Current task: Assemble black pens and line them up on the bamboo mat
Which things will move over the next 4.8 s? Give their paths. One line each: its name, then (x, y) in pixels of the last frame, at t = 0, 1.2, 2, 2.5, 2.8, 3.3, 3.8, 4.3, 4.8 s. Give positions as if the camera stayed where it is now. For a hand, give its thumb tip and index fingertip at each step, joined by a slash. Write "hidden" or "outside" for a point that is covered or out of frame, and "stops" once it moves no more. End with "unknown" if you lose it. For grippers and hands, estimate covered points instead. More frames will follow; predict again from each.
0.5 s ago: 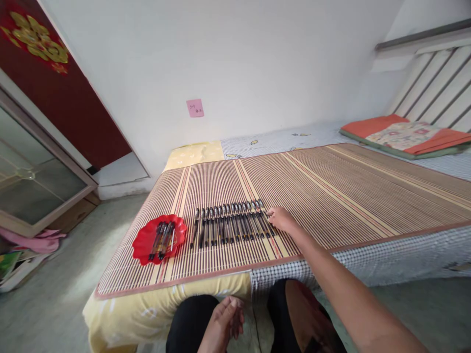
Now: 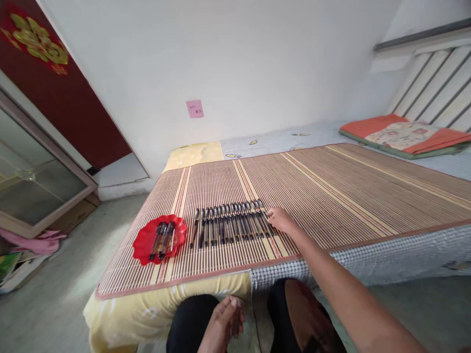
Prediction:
black pen body: hidden hidden hidden hidden (160, 238) (210, 279) (236, 302) (241, 299) (226, 298)
black pen cap: hidden hidden hidden hidden hidden (208, 259) (237, 283) (247, 281) (279, 233)
left hand: (236, 297)/(242, 307) (231, 295)/(241, 303) (212, 291)/(214, 291) (166, 242)/(164, 241) (167, 240)/(163, 241) (213, 277)/(211, 279) (238, 320)/(236, 322) (245, 311)/(243, 311) (227, 306)/(226, 301)
right hand: (265, 219)/(267, 218) outside outside unknown

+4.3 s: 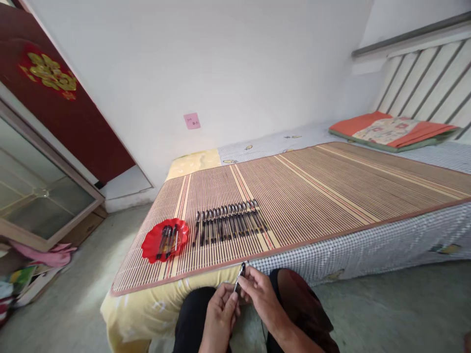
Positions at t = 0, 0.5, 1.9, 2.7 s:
black pen body: (238, 285) (225, 287) (230, 287) (231, 287)
black pen cap: (242, 270) (271, 228) (262, 203) (261, 203)
left hand: (240, 293)/(240, 298) (226, 292)/(226, 291) (229, 293)/(231, 293) (228, 294)/(232, 293)
right hand: (237, 275)/(242, 284) (269, 227)/(270, 230) (259, 202)/(262, 201) (259, 202)/(262, 203)

